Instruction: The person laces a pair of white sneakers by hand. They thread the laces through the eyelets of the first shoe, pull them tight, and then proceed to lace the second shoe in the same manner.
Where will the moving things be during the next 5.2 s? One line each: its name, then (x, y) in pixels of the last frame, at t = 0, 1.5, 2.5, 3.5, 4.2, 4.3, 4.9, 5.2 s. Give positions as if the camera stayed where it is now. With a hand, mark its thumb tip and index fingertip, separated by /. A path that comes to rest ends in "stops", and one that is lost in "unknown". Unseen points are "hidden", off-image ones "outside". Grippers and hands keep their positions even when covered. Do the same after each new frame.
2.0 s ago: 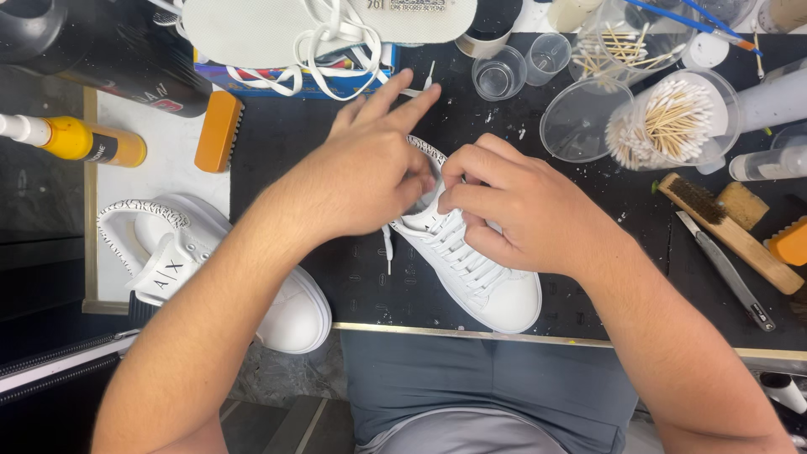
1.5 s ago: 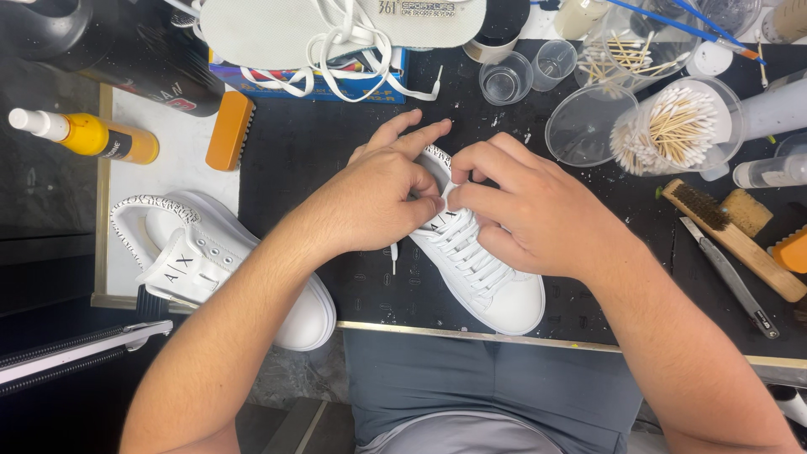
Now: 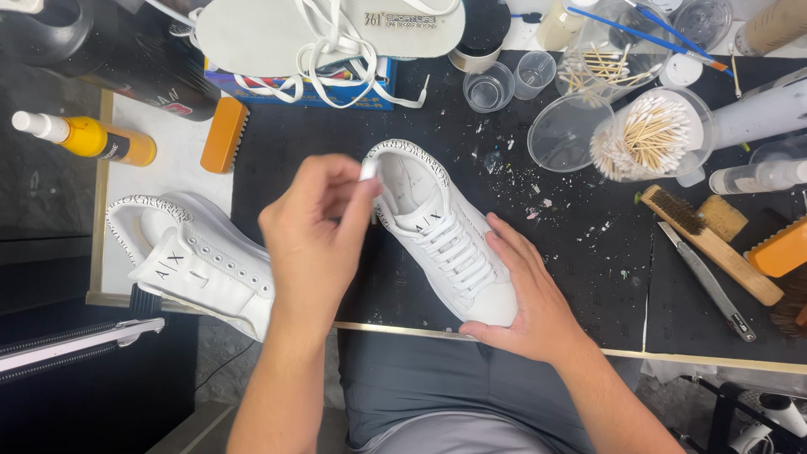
white sneaker: (441, 240) (440, 253) (395, 246) (614, 241) (550, 240) (536, 230) (492, 221) (449, 251)
left hand: (371, 183)/(357, 177) (467, 225)/(435, 232) (376, 187)/(382, 204) (407, 341)/(438, 284) (499, 372)/(475, 299) (453, 331)/(452, 299) (396, 258)/(398, 242) (351, 236)/(361, 240)
right hand: (463, 333)/(489, 232) (457, 336)/(491, 243) (453, 360)/(471, 264) (654, 301)/(584, 160) (624, 238)/(518, 170) (615, 238)/(513, 169) (559, 255)/(522, 195) (549, 285)/(571, 191)

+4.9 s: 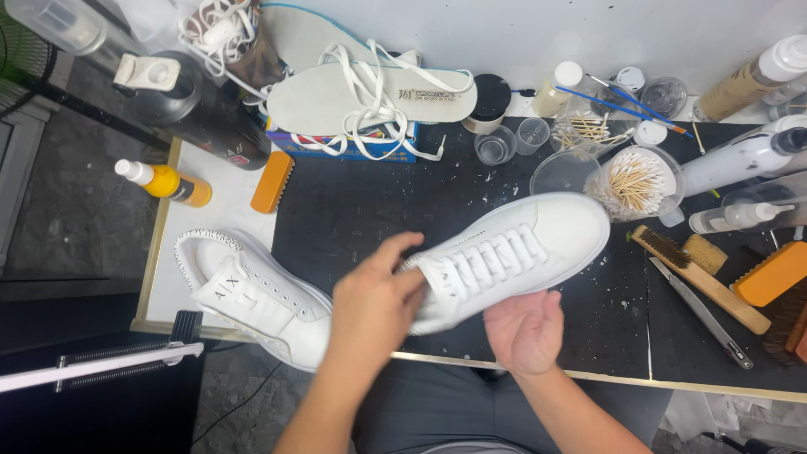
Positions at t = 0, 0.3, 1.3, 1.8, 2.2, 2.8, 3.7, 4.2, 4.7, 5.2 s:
white sneaker: (504, 260) (469, 285) (402, 263) (366, 280) (337, 294) (313, 310) (296, 302) (309, 325) stops
white sneaker: (256, 300) (256, 300) (231, 301) (336, 309) (489, 287) (462, 282) (451, 271) (450, 281) stops
grey and blue insoles with a white lace on top: (366, 96) (366, 96) (366, 96) (366, 96) (366, 96) (366, 96) (366, 96) (373, 90) (334, 140) (330, 142)
left hand: (419, 294)/(422, 280) (382, 274)/(391, 277) (231, 296)/(153, 282) (337, 333)/(255, 242) (500, 300)/(418, 236) (390, 327)/(357, 288) (390, 363)/(379, 333) (360, 117)/(389, 52) (326, 123)/(330, 119) (317, 121)/(327, 113)
right hand: (560, 294)/(525, 244) (553, 322)/(567, 241) (456, 321)/(466, 240) (377, 356)/(390, 289) (551, 378)/(551, 290) (506, 354)/(493, 261) (470, 347)/(488, 261) (448, 118)/(481, 63) (439, 185)/(430, 164) (412, 146)/(413, 137)

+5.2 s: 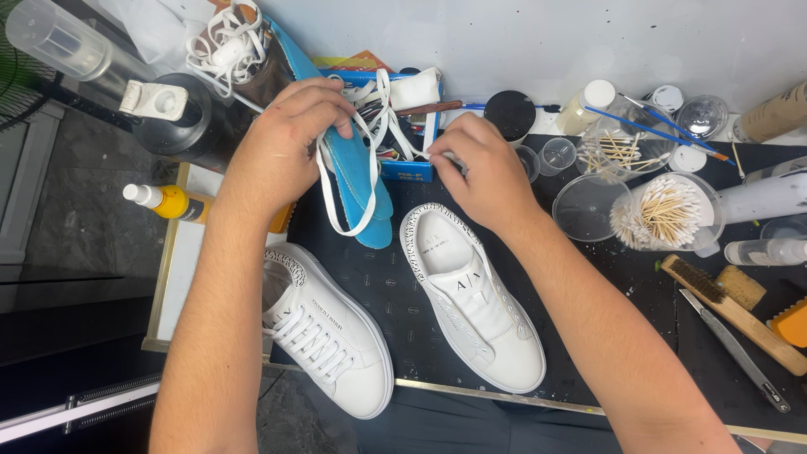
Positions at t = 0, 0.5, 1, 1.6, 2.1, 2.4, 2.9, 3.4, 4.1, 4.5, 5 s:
white flat shoelace: (397, 132) (375, 114) (513, 140) (647, 294) (644, 331) (645, 330) (646, 329) (627, 310) (607, 304) (630, 319) (603, 312)
grey and blue insoles with a white lace on top: (347, 158) (345, 163) (366, 143) (381, 127) (375, 120) (378, 122) (347, 124) (352, 120) (360, 119) stops
left hand: (334, 136)/(345, 128) (342, 144)/(342, 129) (347, 132)/(361, 120) (361, 110)/(385, 89) (353, 98)/(392, 59) (353, 100)/(388, 58) (433, 188)/(473, 159) (448, 177)/(446, 171) (545, 187)/(553, 162) (599, 323)/(613, 299) (502, 351)/(514, 336)
right hand: (434, 160)/(435, 152) (390, 152)/(381, 144) (595, 141)/(599, 138) outside outside unknown

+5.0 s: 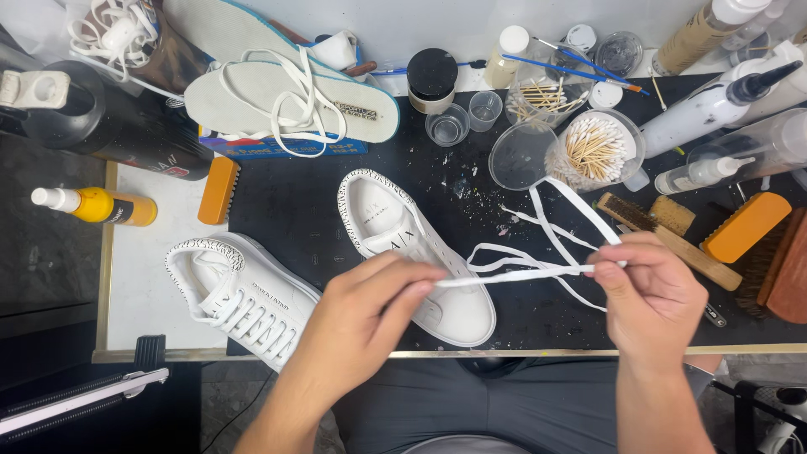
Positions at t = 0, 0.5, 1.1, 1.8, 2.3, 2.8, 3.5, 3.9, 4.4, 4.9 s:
white sneaker: (252, 309) (252, 309) (254, 316) (272, 289) stops
left hand: (428, 291)/(440, 276) (385, 319)/(342, 292) (280, 307)/(186, 303) (256, 298)/(209, 274) (442, 306)/(441, 287) (439, 306)/(438, 278) (457, 302)/(455, 284) (452, 293)/(446, 279) (402, 287)/(399, 276) (404, 251)/(397, 207)
right hand: (598, 266)/(604, 256) (510, 320)/(511, 292) (473, 313)/(477, 301) (489, 277)/(483, 266) (488, 287)/(480, 274) (482, 292)/(475, 276) (475, 290)/(473, 270) (455, 318)/(440, 277) (439, 305)/(439, 273) (436, 265)/(436, 255)

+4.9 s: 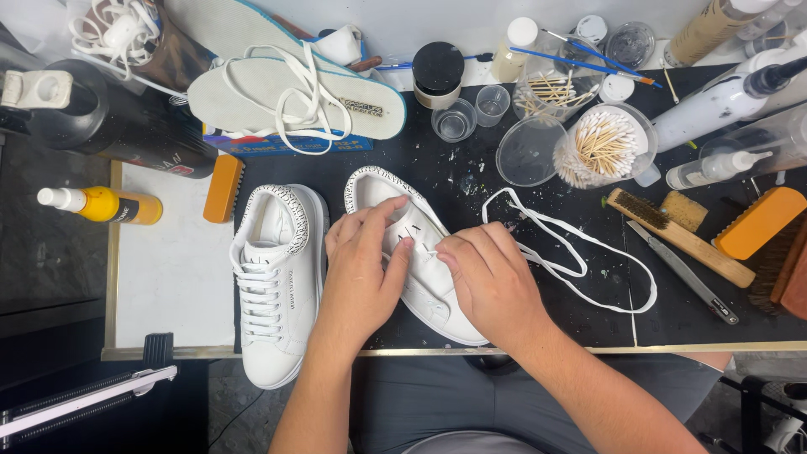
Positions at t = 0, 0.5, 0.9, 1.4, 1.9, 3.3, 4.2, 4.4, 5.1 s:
left hand: (410, 245)/(403, 200) (412, 250)/(410, 214) (414, 250)/(411, 217) (420, 275)/(410, 258) (415, 267)/(416, 255) (351, 235)/(356, 236) (237, 190)/(243, 185) (217, 179)/(227, 176) (273, 168)/(303, 168)
right hand: (442, 259)/(442, 248) (443, 258)/(437, 250) (440, 264)/(437, 248) (445, 258)/(442, 241) (438, 260)/(438, 248) (453, 275)/(458, 270) (454, 293)/(461, 286) (453, 294)/(461, 287) (438, 287)/(454, 282)

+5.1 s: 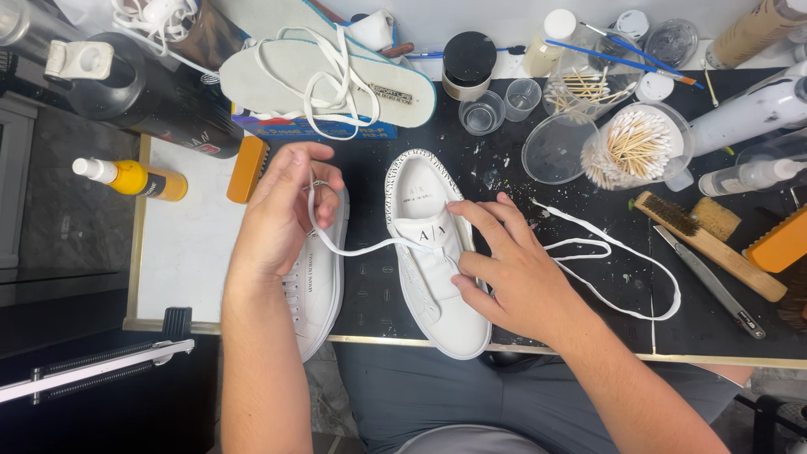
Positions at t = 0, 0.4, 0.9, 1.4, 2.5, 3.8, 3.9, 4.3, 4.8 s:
left hand: (297, 154)/(326, 155) (396, 266)/(399, 237) (399, 225)/(405, 234) (425, 247)/(413, 227) (398, 223)/(390, 209) (341, 168)/(340, 154) (328, 159)/(320, 145) (342, 162)/(339, 141) (370, 145)/(366, 123)
right hand: (455, 283)/(472, 279) (450, 274)/(462, 265) (449, 273)/(456, 259) (462, 266)/(468, 258) (458, 265)/(464, 257) (441, 233)/(439, 217) (442, 233)/(439, 217) (445, 233)/(439, 216) (444, 235)/(439, 207)

